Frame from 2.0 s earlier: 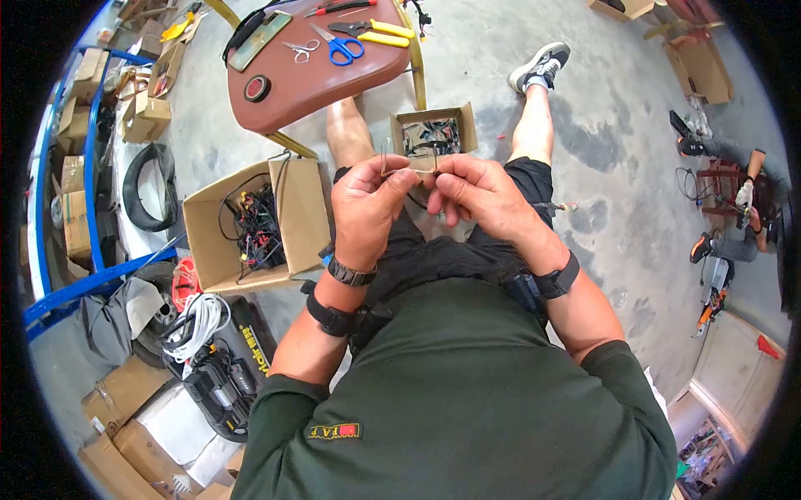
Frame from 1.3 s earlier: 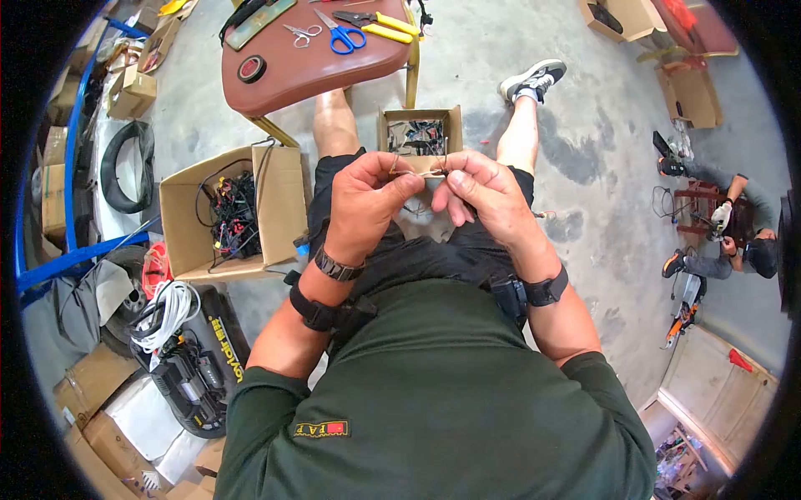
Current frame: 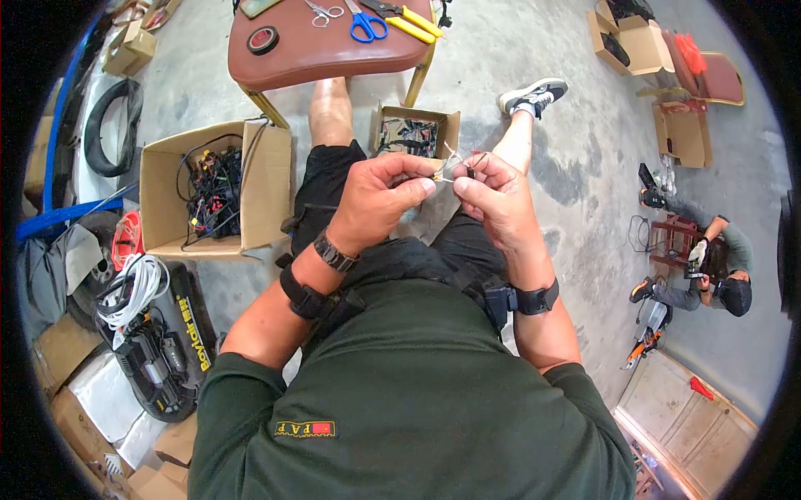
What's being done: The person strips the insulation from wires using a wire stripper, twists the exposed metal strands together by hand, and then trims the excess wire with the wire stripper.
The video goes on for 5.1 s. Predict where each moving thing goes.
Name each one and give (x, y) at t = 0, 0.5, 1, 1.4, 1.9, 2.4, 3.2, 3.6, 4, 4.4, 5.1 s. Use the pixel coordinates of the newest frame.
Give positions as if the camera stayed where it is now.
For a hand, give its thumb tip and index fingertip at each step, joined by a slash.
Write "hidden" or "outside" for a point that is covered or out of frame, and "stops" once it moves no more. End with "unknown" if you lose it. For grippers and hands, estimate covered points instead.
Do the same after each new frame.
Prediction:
black cable with stripped wire ends: (423, 179) (429, 182) (425, 183) (424, 183) (421, 186) (420, 169) (410, 164) (406, 167) (407, 169) (408, 169) (408, 184)
black cable with stripped wire ends: (466, 171) (470, 173) (473, 169) (476, 167) (477, 162) (467, 182) (440, 165) (438, 161) (434, 159) (438, 162) (431, 177)
left hand: (431, 185)/(436, 173) (435, 189)/(438, 171) (438, 186)/(449, 172) (440, 189)/(442, 184) (434, 196)/(436, 182) (430, 176)/(430, 162) (420, 174)/(423, 154) (410, 175)/(410, 154) (409, 180)/(409, 155) (410, 179)/(411, 158) (410, 194)/(415, 173)
right hand: (460, 179)/(460, 168) (461, 183)/(460, 171) (463, 178)/(458, 168) (465, 177)/(462, 166) (468, 173)/(464, 159) (467, 168)/(459, 157) (442, 174)/(436, 155) (437, 175)/(435, 154) (432, 174)/(436, 148) (437, 171)/(443, 143) (428, 184)/(416, 167)

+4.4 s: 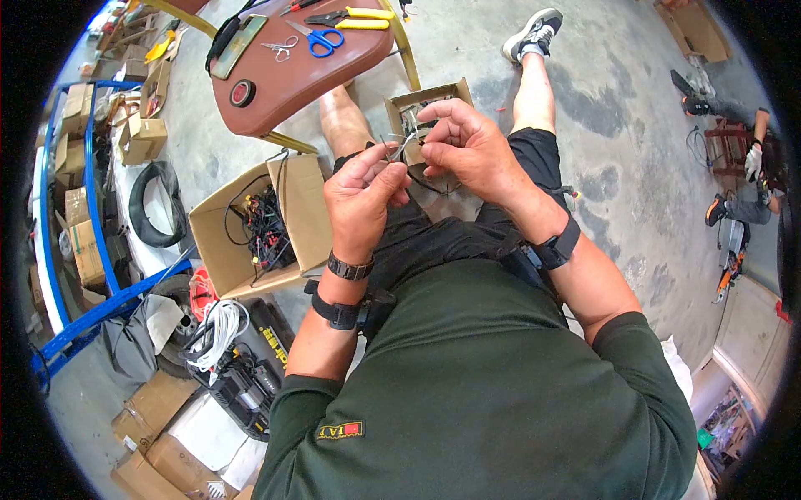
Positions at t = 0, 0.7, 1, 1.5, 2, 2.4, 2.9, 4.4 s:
black cable with stripped wire ends: (394, 157) (395, 173) (393, 172) (391, 169) (391, 173) (397, 173) (397, 167) (402, 175)
black cable with stripped wire ends: (422, 140) (419, 157) (419, 155) (419, 156) (416, 159) (418, 161) (425, 161) (449, 171)
left hand: (398, 167)/(395, 146) (400, 182)/(400, 159) (394, 181)/(396, 162) (390, 179)/(393, 161) (394, 178)/(394, 165) (398, 181)/(400, 169) (395, 174)/(396, 163) (390, 175)/(396, 153)
right hand: (424, 149)/(419, 120) (418, 165)/(401, 153) (416, 163)/(403, 153) (423, 164)/(415, 155) (420, 161)/(414, 155) (417, 166)/(408, 157) (428, 153)/(411, 154) (440, 148)/(434, 142)

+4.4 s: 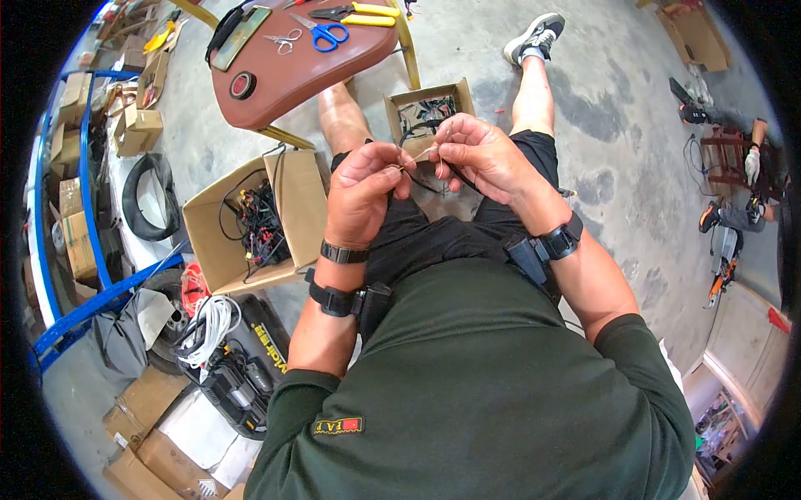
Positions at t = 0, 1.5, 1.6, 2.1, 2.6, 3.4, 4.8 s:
black cable with stripped wire ends: (453, 170) (441, 165) (439, 165) (428, 169) (428, 169) (433, 160) (437, 154)
left hand: (393, 172)/(400, 150) (427, 172)/(420, 152) (425, 170)/(421, 154) (408, 163)/(409, 155) (411, 166)/(412, 158) (418, 164)/(410, 149) (415, 161)/(421, 157)
right hand: (444, 147)/(438, 140) (444, 154)/(435, 144) (439, 155)/(432, 147) (432, 163)/(425, 156) (428, 163)/(420, 159) (436, 152)/(431, 146) (431, 159)/(426, 149)

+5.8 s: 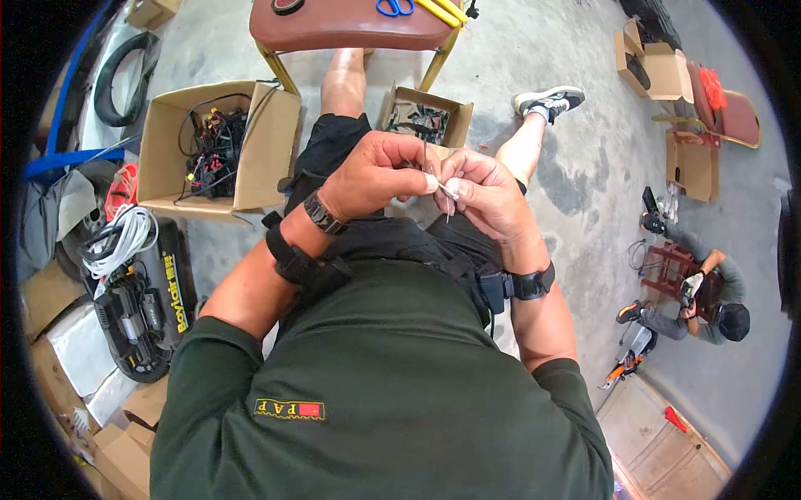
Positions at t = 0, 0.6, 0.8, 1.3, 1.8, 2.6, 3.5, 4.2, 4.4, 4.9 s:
black cable with stripped wire ends: (422, 171) (421, 169) (422, 159) (420, 163) (423, 162) (423, 158) (422, 159) (437, 178) (442, 182) (444, 178)
black cable with stripped wire ends: (451, 194) (447, 190) (454, 181) (461, 176) (462, 167) (461, 167) (458, 175) (463, 179) (469, 188) (464, 183)
left hand: (429, 183)/(432, 183) (432, 180)/(430, 184) (433, 170)/(430, 172) (436, 171)/(436, 169) (442, 168)/(443, 163) (440, 167)/(440, 166) (437, 163)/(433, 168) (440, 171)/(441, 164) (441, 174)/(447, 168) (444, 176)/(450, 168)
right hand: (456, 182)/(445, 182) (440, 199)/(443, 185) (444, 177)/(455, 169) (439, 177)/(440, 181) (451, 167)/(445, 160) (466, 166)/(457, 147) (450, 178)/(456, 169) (456, 187)/(458, 188) (466, 170)/(455, 184) (461, 165)/(449, 173)

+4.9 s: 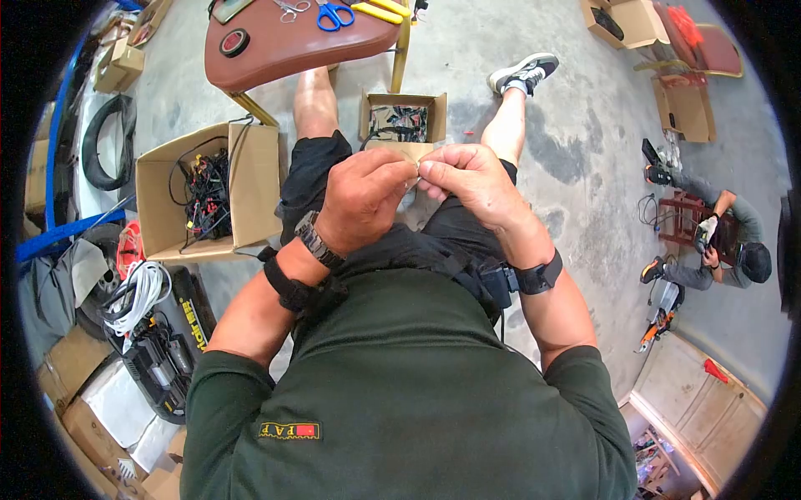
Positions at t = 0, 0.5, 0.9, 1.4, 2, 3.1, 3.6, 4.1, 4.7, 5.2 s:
black cable with stripped wire ends: (408, 181) (411, 180) (415, 190) (411, 183) (409, 185) (396, 169) (396, 177) (395, 184) (398, 167) (401, 169)
black cable with stripped wire ends: (433, 181) (439, 186) (442, 193) (441, 188) (430, 186) (414, 177) (426, 189) (427, 200) (419, 178) (424, 178)
left hand: (409, 179)/(411, 170) (412, 180)/(411, 174) (413, 187)/(415, 182) (413, 182)/(413, 177) (410, 185)/(412, 176) (397, 164)/(401, 167) (404, 181)/(404, 181) (402, 187)/(403, 186) (406, 169)/(405, 175) (408, 174)/(415, 155)
right hand: (424, 163)/(416, 174) (428, 160)/(409, 165) (407, 170)/(386, 163) (436, 178)/(422, 178) (429, 176)/(423, 185) (421, 180)/(418, 169) (423, 175)/(415, 172) (421, 188)/(413, 188) (418, 179)/(425, 173) (422, 174)/(422, 186)

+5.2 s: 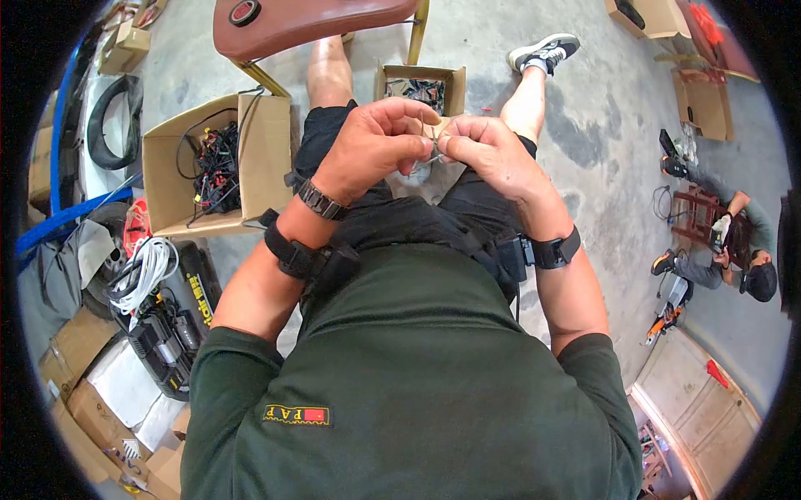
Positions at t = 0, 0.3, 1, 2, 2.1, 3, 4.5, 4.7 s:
black cable with stripped wire ends: (423, 136) (423, 140) (423, 141) (418, 154) (418, 157) (415, 156) (420, 187) (408, 193)
black cable with stripped wire ends: (446, 147) (453, 153) (454, 155) (448, 166) (448, 170) (425, 167) (436, 196) (426, 202)
left hand: (431, 141)/(437, 122) (431, 153)/(438, 130) (436, 151)/(435, 140) (423, 165)/(429, 151) (424, 173)/(429, 157) (416, 157)/(418, 151) (427, 194)/(427, 189) (409, 207)/(409, 204)
right hand: (444, 143)/(443, 156) (445, 139)/(441, 153) (450, 145)/(447, 160) (446, 154)/(442, 167) (445, 159)/(441, 172) (431, 166)/(430, 163) (444, 192)/(448, 190) (426, 206)/(433, 200)

